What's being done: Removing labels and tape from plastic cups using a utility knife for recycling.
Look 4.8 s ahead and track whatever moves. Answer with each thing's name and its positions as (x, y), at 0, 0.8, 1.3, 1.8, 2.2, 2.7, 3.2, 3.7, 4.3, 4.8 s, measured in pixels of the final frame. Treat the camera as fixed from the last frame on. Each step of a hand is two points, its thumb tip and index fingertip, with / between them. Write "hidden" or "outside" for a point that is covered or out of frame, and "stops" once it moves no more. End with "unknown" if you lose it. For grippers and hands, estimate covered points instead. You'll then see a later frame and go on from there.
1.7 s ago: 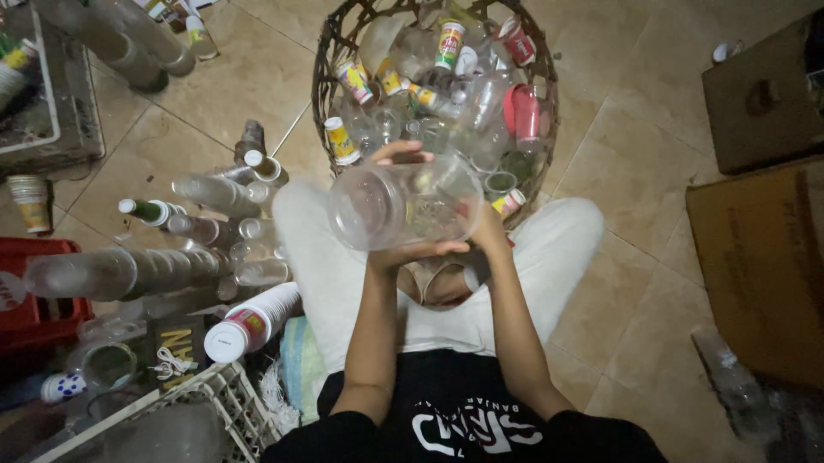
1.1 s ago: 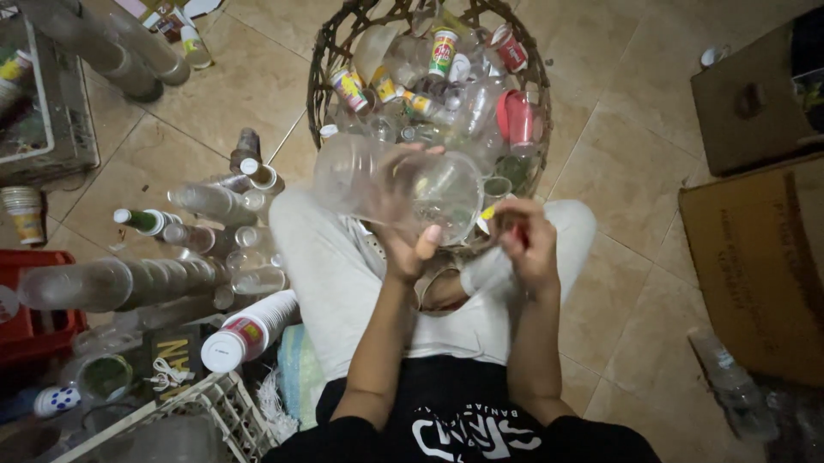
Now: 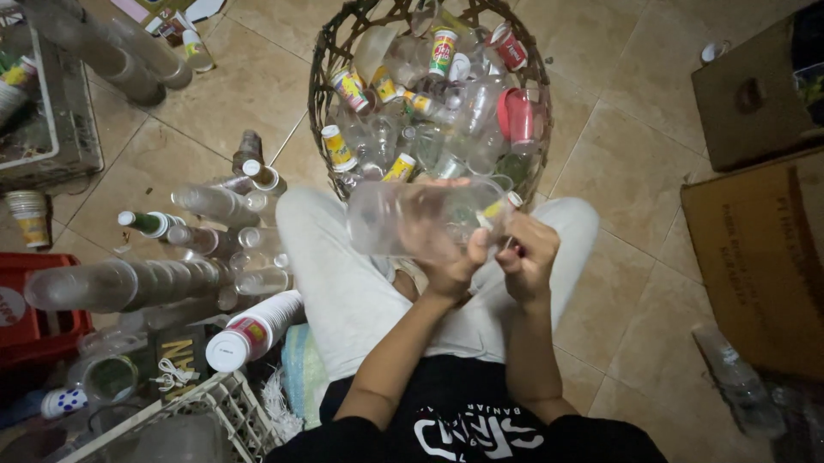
large clear plastic cup: (425, 220) (428, 219) (435, 166) (414, 172) (411, 182) (433, 178) (442, 172) (405, 163) (389, 164) (381, 186)
red utility knife: (511, 247) (513, 249) (505, 230) (508, 238) (511, 232) (525, 223) (531, 225) (502, 226) (502, 214) (464, 232)
left hand: (491, 232)/(467, 190) (497, 251)/(436, 175) (429, 195)/(444, 152) (400, 198)/(429, 148) (410, 204)/(415, 155) (437, 177)/(452, 154) (413, 166)/(455, 163) (387, 183)/(409, 141) (375, 181)/(392, 131) (372, 189)/(377, 154)
right hand: (496, 260)/(500, 253) (514, 263)/(507, 256) (487, 231)/(498, 204) (468, 241)/(471, 238) (473, 231)/(473, 226) (495, 217)/(495, 208) (507, 213)/(509, 196) (470, 220)/(476, 212) (493, 212)/(491, 193) (449, 239)/(445, 228)

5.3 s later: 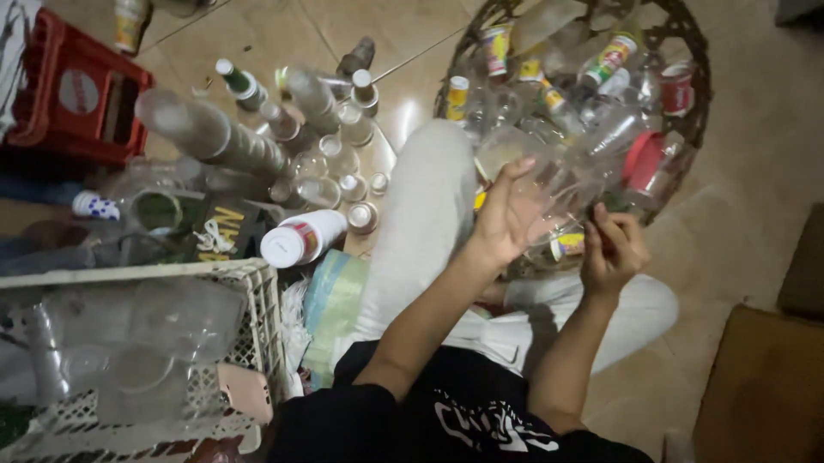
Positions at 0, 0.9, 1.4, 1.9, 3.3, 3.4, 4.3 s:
large clear plastic cup: (530, 176) (256, 129) (140, 91) (157, 114) (182, 97) stops
red utility knife: (597, 229) (550, 207) (538, 202) (538, 204) (648, 268) (648, 269) (592, 256)
left hand: (521, 155)/(554, 158) (299, 120)/(227, 139) (186, 92)/(122, 113) (195, 112)/(129, 134) (532, 189)/(518, 165) (529, 191)/(519, 167) (581, 190)/(580, 185)
right hand: (583, 224)/(588, 215) (536, 201)/(541, 183) (524, 202)/(531, 181) (525, 203)/(528, 185) (628, 250)/(632, 252) (630, 250)/(635, 251) (608, 214)/(603, 231)

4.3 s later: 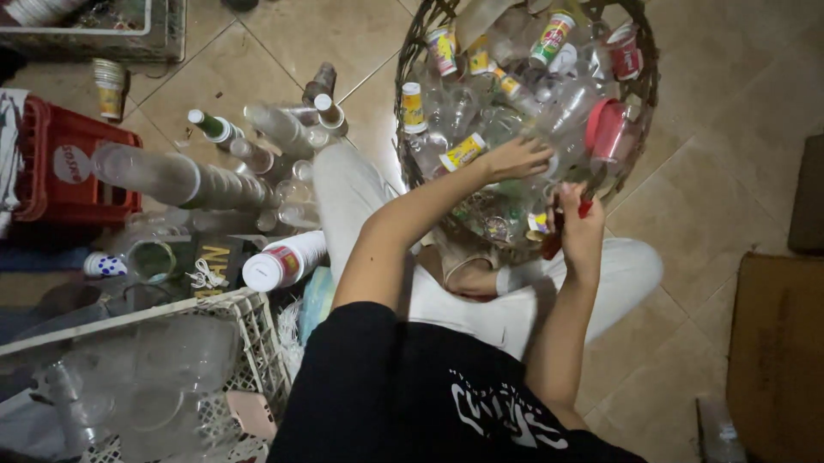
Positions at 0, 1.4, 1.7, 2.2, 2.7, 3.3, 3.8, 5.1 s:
red utility knife: (561, 226) (517, 200) stops
left hand: (550, 165)/(549, 159) (539, 151)/(542, 140) (542, 144)/(543, 138) (521, 148)/(523, 149) (537, 139)/(548, 130) (561, 101)/(576, 100) (546, 116)/(551, 118) (525, 150)/(532, 140)
right hand: (568, 183)/(568, 200) (465, 210)/(404, 211) (443, 249)/(388, 230) (536, 147)/(459, 132) (476, 272)/(466, 241) (478, 270)/(477, 272) (589, 152)/(541, 126) (454, 238)/(428, 213)

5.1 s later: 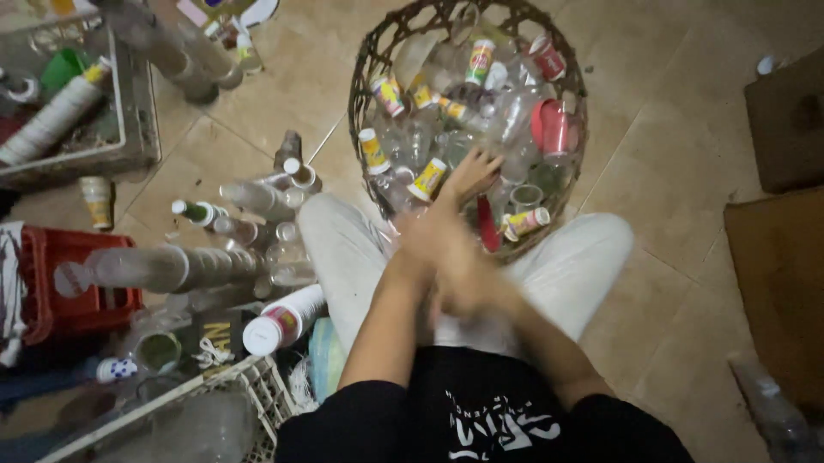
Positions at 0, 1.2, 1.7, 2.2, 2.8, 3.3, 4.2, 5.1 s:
red utility knife: (487, 219) (481, 204) (492, 205) (497, 208) (496, 193) (486, 204) (488, 221) (488, 221)
clear plastic cup: hidden (403, 121) (460, 185) (469, 183) (460, 181) (459, 180) (467, 188) hidden
left hand: (483, 175)/(487, 164) (408, 129)/(396, 127) (483, 185)/(453, 175) (497, 185)/(462, 166) (475, 192)/(443, 171) (473, 193)/(444, 173) (477, 201)/(453, 177) (490, 177)/(515, 153)
right hand: (424, 287)/(395, 270) (480, 218)/(493, 209) (498, 200)/(498, 192) (498, 193)/(501, 191) (493, 192)/(500, 181) (487, 207)/(490, 196) (395, 271)/(396, 267) (605, 245)/(562, 227)

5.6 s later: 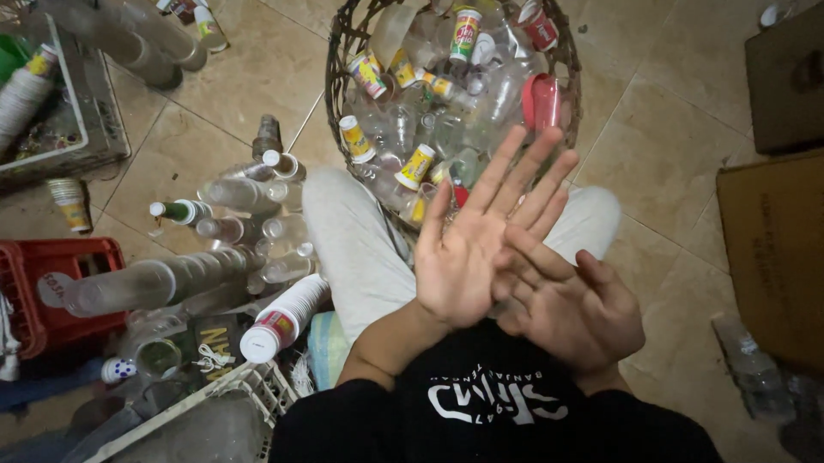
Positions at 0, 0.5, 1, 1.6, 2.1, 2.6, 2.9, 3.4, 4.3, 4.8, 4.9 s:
red utility knife: (460, 192) (460, 192) (460, 192) (460, 192) (460, 192) (460, 192) (460, 192) (455, 186) (480, 175) (519, 176) (522, 179)
yellow-labeled plastic cup: (415, 166) (415, 166) (415, 166) (415, 166) (415, 166) (415, 166) (421, 140) (423, 144) (409, 119) (417, 119) (401, 82)
left hand: (453, 177)/(525, 127) (422, 183)/(480, 126) (186, 251)/(203, 192) (249, 241)/(263, 204) (366, 188)/(389, 165) (421, 161)/(428, 160) (430, 157)/(426, 148) (433, 161)/(414, 137) (403, 110)/(401, 110) (398, 120)/(412, 111) (394, 105)/(390, 93)
right hand: (582, 254)/(510, 236) (574, 245)/(520, 232) (528, 180)/(510, 169) (565, 158)/(544, 146) (568, 146)/(559, 130) (482, 153)/(487, 161) (472, 156)/(467, 146) (455, 192)/(466, 176) (484, 171)/(491, 162) (526, 159)/(525, 152) (531, 160)/(530, 155)

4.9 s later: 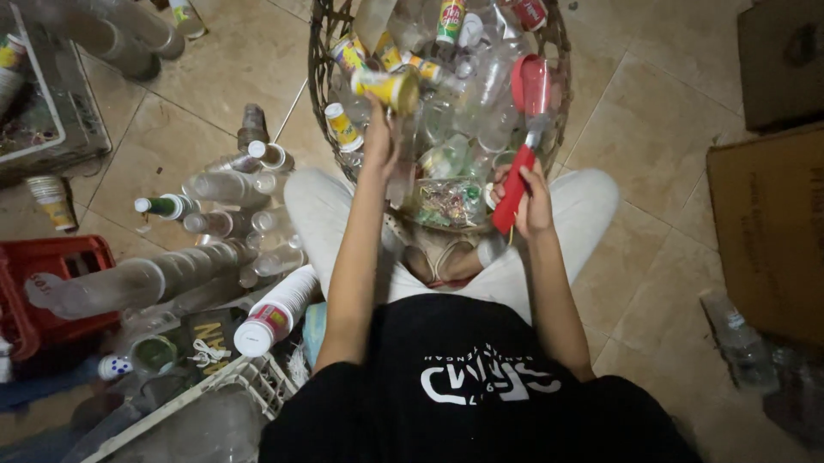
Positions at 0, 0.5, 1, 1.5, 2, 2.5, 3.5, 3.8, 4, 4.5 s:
red utility knife: (515, 184) (507, 182) (514, 196) (517, 191) (530, 152) (513, 218) (487, 212) (488, 210) (495, 209) (486, 202)
yellow-labeled plastic cup: (386, 87) (351, 75) stops
clear plastic cup: (444, 159) (444, 159) (452, 176) (451, 178) (460, 152) (457, 124) (438, 127) (431, 142) (424, 147) (412, 148)
left hand: (380, 107)/(375, 95) (419, 176)/(386, 150) (460, 191)/(433, 168) (452, 215)/(424, 173) (442, 151)/(444, 74) (442, 122)/(471, 76) (440, 130)/(427, 61) (429, 156)/(403, 81) (422, 161)/(398, 96) (402, 146)/(393, 104)
right hand: (524, 165)/(523, 159) (532, 161)/(508, 159) (483, 207)/(505, 184) (490, 194)/(511, 176) (503, 168)/(508, 141) (494, 219)/(521, 201) (473, 219)/(464, 193) (473, 227)/(461, 206) (474, 226)/(461, 204) (467, 220)/(452, 197)

